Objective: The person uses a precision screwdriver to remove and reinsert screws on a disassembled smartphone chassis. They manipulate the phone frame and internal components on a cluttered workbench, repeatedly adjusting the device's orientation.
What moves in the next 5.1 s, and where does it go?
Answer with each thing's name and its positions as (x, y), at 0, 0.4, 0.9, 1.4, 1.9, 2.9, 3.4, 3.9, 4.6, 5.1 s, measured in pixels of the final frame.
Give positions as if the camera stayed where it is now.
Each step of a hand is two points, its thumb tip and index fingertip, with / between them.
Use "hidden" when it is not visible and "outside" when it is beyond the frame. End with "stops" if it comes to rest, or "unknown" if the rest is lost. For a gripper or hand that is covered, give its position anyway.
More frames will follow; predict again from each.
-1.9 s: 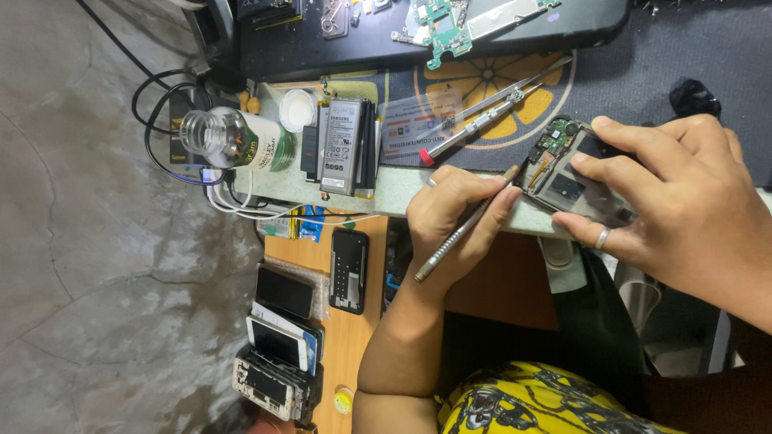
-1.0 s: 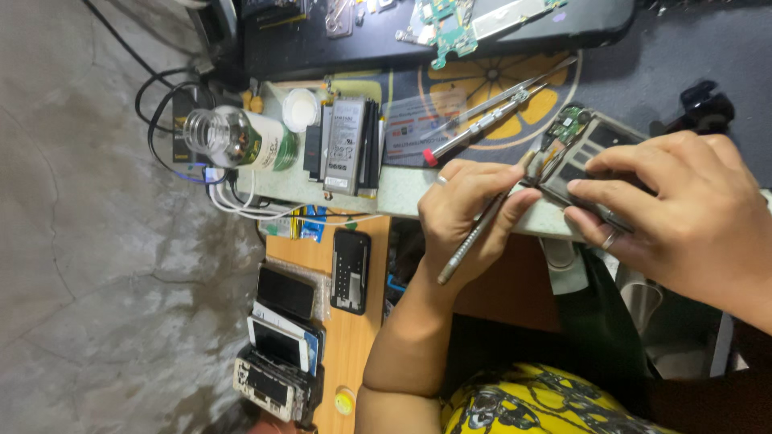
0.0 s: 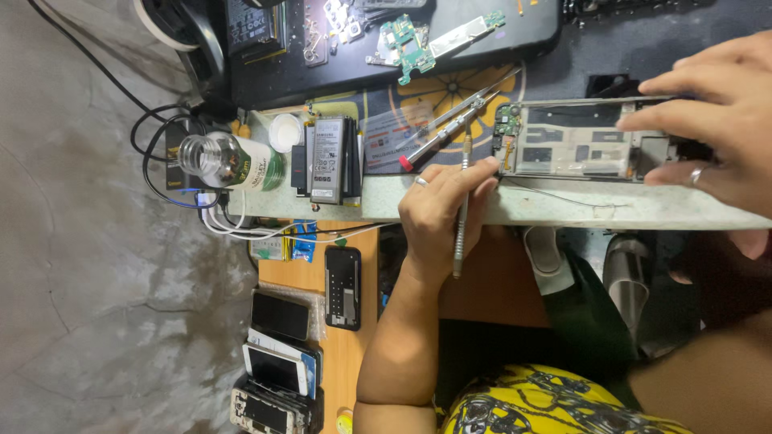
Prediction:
disassembled smartphone chassis: (591, 141) (592, 143) (584, 157) (512, 75) (588, 145) (570, 155) (571, 165) (566, 169) stops
metal precision craft knife: (462, 207) (465, 202) (460, 199) (465, 183) (440, 214) (487, 203) (484, 199) (474, 199) (468, 190) (460, 176)
left hand: (491, 177)/(490, 160) (491, 179)/(490, 165) (491, 165)/(492, 145) (514, 129)/(483, 132) (459, 176)/(455, 167) (510, 178)/(511, 162) (508, 179)/(511, 162) (506, 179)/(501, 165) (496, 181)/(495, 161) (490, 170)/(493, 153)
right hand: (663, 183)/(637, 120) (648, 185)/(629, 103) (653, 165)/(601, 90) (586, 151)/(606, 27) (634, 121)/(600, 100) (550, 135)/(554, 119) (557, 142)/(561, 126) (572, 134)/(565, 130) (568, 137)/(566, 131) (568, 143)/(571, 135)

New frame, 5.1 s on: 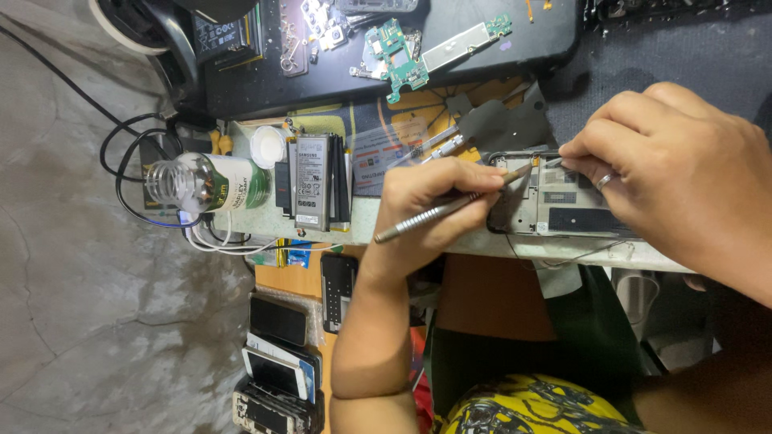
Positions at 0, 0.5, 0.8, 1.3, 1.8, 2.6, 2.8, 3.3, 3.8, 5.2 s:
disassembled smartphone chassis: (577, 197) (583, 195) (585, 196) (584, 196) (579, 201) (578, 203) (577, 208) (572, 206) stops
metal precision craft knife: (456, 203) (457, 203) (458, 203) (462, 208) (464, 220) (466, 224) (466, 228) (466, 231) (464, 227) (455, 210)
left hand: (490, 196)/(493, 178) (494, 197)/(496, 180) (496, 195)/(496, 180) (498, 203)/(497, 186) (507, 207)/(498, 194) (506, 211)/(498, 198) (507, 216)/(499, 203) (508, 211)/(511, 200) (503, 214)/(508, 200) (501, 202)/(501, 180)
right hand: (580, 165)/(584, 157) (590, 168)/(589, 157) (594, 171)/(590, 161) (597, 170)/(586, 158) (602, 188)/(571, 150) (599, 185)/(585, 168) (592, 190)/(582, 171) (595, 194)/(564, 162) (584, 189)/(567, 170) (576, 187)/(565, 171)

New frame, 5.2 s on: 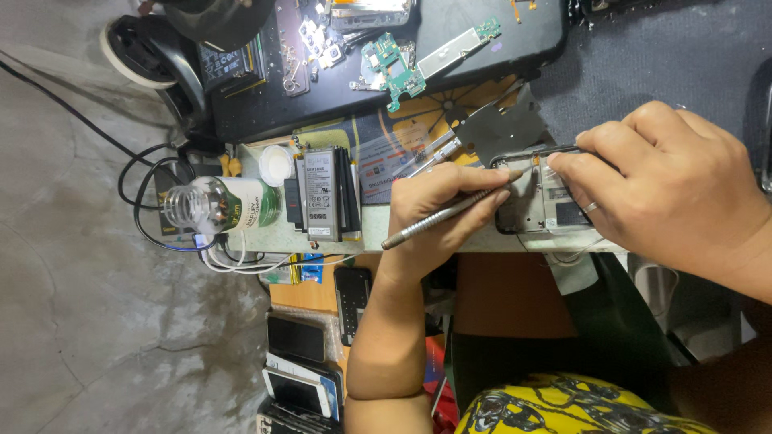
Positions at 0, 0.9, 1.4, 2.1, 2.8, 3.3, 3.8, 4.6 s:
disassembled smartphone chassis: (572, 198) (571, 200) (573, 199) (571, 198) (572, 200) (571, 200) (571, 200) (589, 200)
metal precision craft knife: (458, 209) (458, 210) (462, 214) (513, 253) (499, 248) (501, 248) (537, 255) (507, 249)
left hand: (504, 196)/(501, 174) (506, 193)/(503, 174) (511, 195)/(509, 177) (527, 214)/(531, 198) (531, 201)/(521, 199) (531, 201)/(521, 199) (547, 205)/(540, 195) (518, 205)/(532, 191)
right hand: (576, 174)/(563, 159) (574, 179)/(563, 160) (574, 177)/(563, 159) (572, 175)/(564, 164) (574, 179)/(562, 160) (572, 180)/(564, 161) (568, 180)/(565, 162) (574, 194)/(573, 144)

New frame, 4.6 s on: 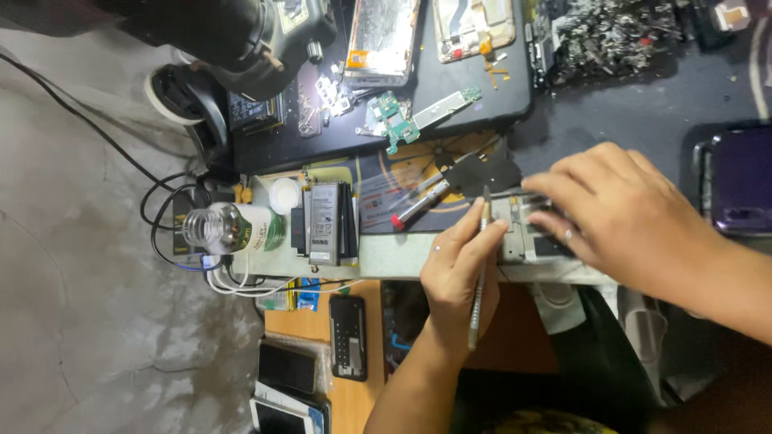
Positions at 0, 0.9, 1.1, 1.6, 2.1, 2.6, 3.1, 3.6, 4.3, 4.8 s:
disassembled smartphone chassis: (549, 229) (556, 242) (551, 210) (543, 157) (544, 170) (551, 165) (551, 177) (567, 170) (557, 175) (555, 173)
metal precision craft knife: (480, 268) (494, 267) (535, 301) (497, 254) (450, 215) (455, 219) (455, 222) (460, 216) (476, 217) (476, 216)
left hand: (490, 231)/(499, 218) (508, 227)/(502, 218) (576, 262)/(554, 246) (512, 221)/(516, 212) (486, 187)/(479, 194) (492, 199)/(485, 200) (491, 204)/(486, 203) (517, 200)/(524, 174) (528, 204)/(523, 194) (525, 199)/(520, 192)
right hand: (537, 224)/(534, 183) (533, 205)/(548, 190) (541, 173)/(558, 163) (571, 138)/(584, 154) (594, 188)/(575, 162) (611, 184)/(595, 155) (596, 186)/(586, 157) (601, 172)/(585, 155) (622, 166)/(594, 150) (614, 165)/(589, 151)

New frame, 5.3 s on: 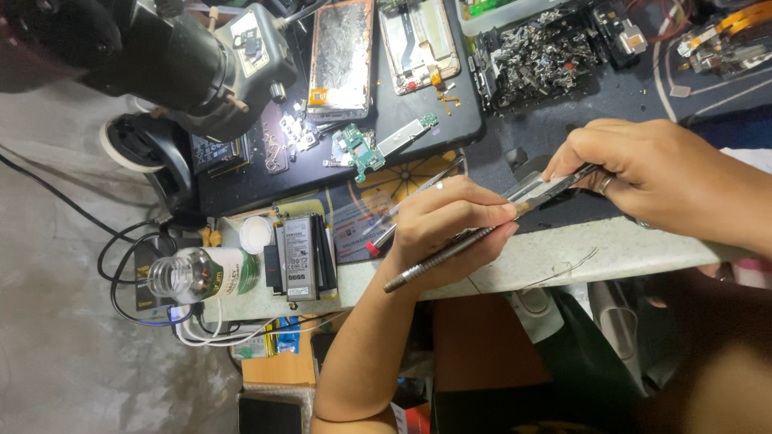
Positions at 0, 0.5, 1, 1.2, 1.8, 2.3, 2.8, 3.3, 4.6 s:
left hand: (511, 223)/(507, 216) (509, 223)/(504, 214) (509, 222)/(505, 216) (513, 220)/(504, 209) (509, 216)/(499, 202) (507, 216)/(497, 210) (512, 219)/(501, 210) (513, 220)/(504, 205) (513, 220)/(505, 212)
right hand: (566, 188)/(554, 168) (565, 185)/(552, 170) (565, 188)/(554, 173) (562, 188)/(552, 171) (557, 185)/(553, 170) (556, 187)/(555, 173) (571, 180)/(554, 149) (569, 192)/(554, 174) (555, 190)/(550, 175)

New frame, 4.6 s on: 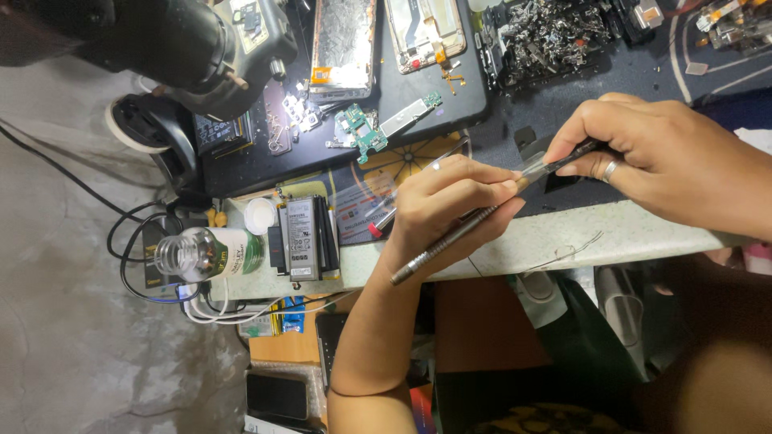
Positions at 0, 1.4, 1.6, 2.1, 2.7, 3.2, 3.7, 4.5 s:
right hand: (565, 171)/(561, 155) (568, 173)/(558, 155) (568, 173)/(560, 155) (564, 183)/(560, 160) (559, 182)/(560, 162) (557, 182)/(557, 159) (557, 174)/(556, 164) (557, 157)/(561, 148)

